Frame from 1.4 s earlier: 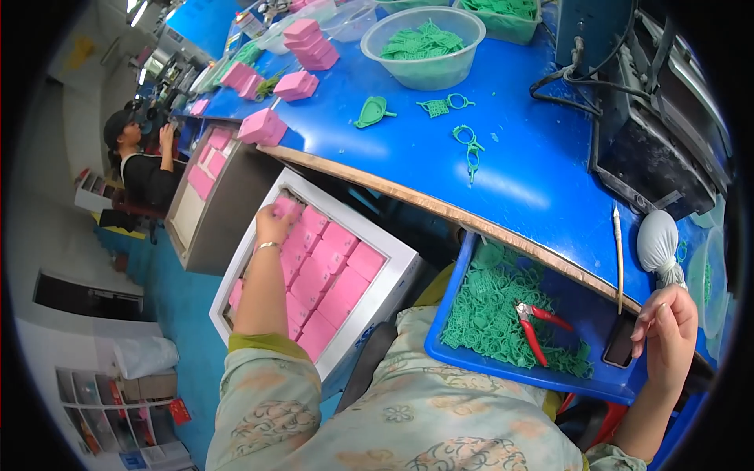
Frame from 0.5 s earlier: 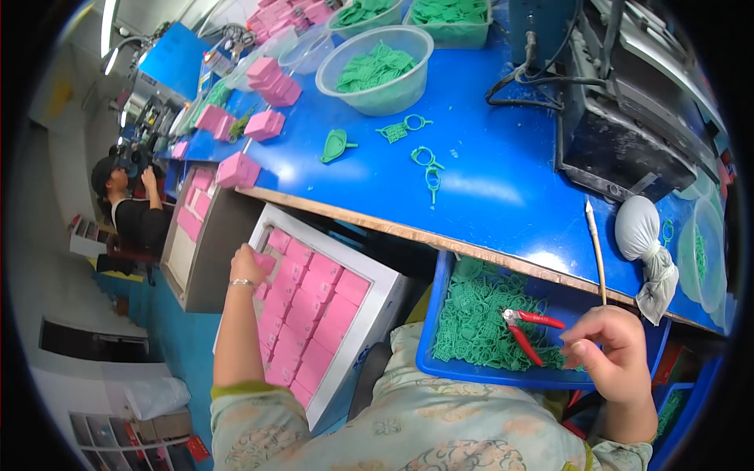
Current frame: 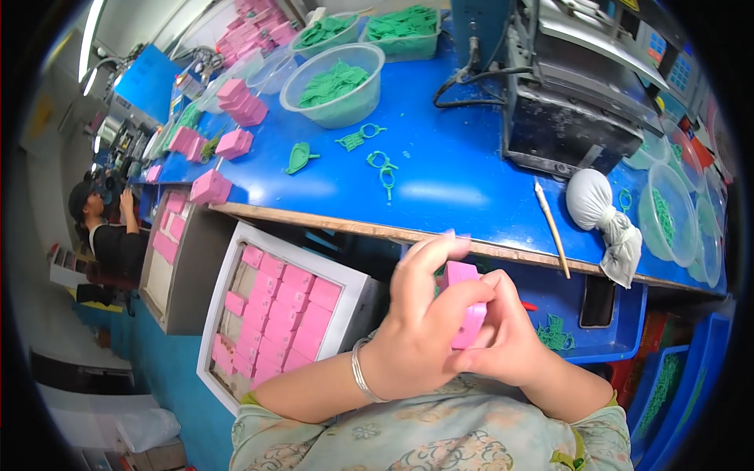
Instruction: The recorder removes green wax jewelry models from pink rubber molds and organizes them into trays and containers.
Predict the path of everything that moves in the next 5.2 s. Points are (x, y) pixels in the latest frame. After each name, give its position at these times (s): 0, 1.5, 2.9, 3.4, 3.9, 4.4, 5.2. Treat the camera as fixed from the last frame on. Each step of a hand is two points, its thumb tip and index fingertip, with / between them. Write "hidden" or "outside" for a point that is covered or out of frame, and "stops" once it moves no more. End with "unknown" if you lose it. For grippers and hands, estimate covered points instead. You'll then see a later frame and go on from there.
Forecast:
pink rubber mold: (463, 304) (408, 294) (452, 305) (463, 313) (462, 318) (466, 322) (475, 311)
green wax ring model: hidden hidden (453, 286) (469, 307) (475, 308) (477, 312) (488, 319)
left hand: (471, 325)/(481, 282) (366, 255)/(391, 272) (411, 239)/(472, 274) (440, 250)/(484, 269) (433, 252)/(484, 286) (438, 257)/(495, 289) (500, 320)/(486, 270)
right hand: (451, 362)/(472, 303) (518, 252)/(487, 272) (477, 347)/(500, 307) (472, 342)/(478, 296) (493, 306)/(495, 299) (501, 302)/(500, 301) (492, 310)/(499, 305)

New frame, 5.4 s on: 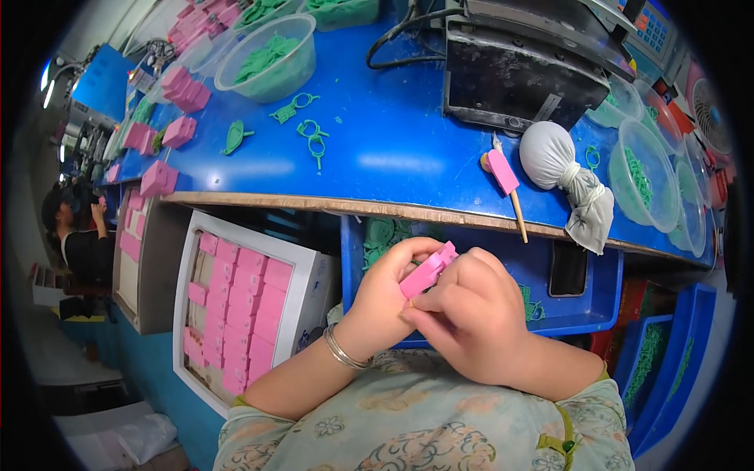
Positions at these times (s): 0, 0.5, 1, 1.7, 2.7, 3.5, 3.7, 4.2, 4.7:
pink rubber mold: (426, 272) (425, 282) (422, 283) (402, 252) (414, 179) stops
green wax ring model: (432, 290) (421, 284) (430, 279) (477, 281) (449, 270) (447, 290) stops
left hand: (453, 297)/(442, 244) (408, 243)/(434, 232) (401, 240)/(431, 228) (418, 251)/(395, 197) (458, 299)/(458, 274) (456, 307)/(456, 295) (456, 310)/(457, 297) (458, 306)/(457, 294) (458, 306)/(460, 291)
right hand: (420, 309)/(430, 301) (436, 295)/(429, 273) (441, 285)/(443, 269) (487, 287)/(477, 262) (469, 294)/(472, 214) (470, 292)/(466, 277) (473, 300)/(469, 289) (474, 294)/(465, 288) (471, 303)/(464, 287)

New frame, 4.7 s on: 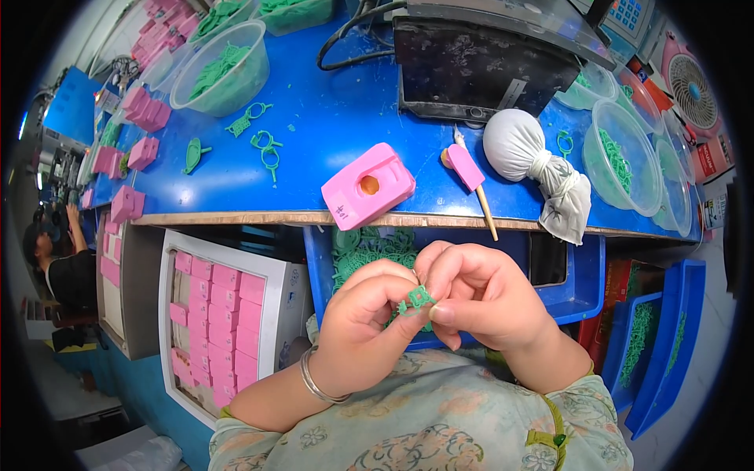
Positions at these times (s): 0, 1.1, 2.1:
green wax ring model: (416, 299) (417, 303) (437, 275)
left hand: (428, 314)/(428, 298) (428, 316)/(416, 287) (366, 298)/(380, 284)
right hand: (438, 312)/(429, 297) (430, 305)/(428, 293) (449, 282)/(445, 280)

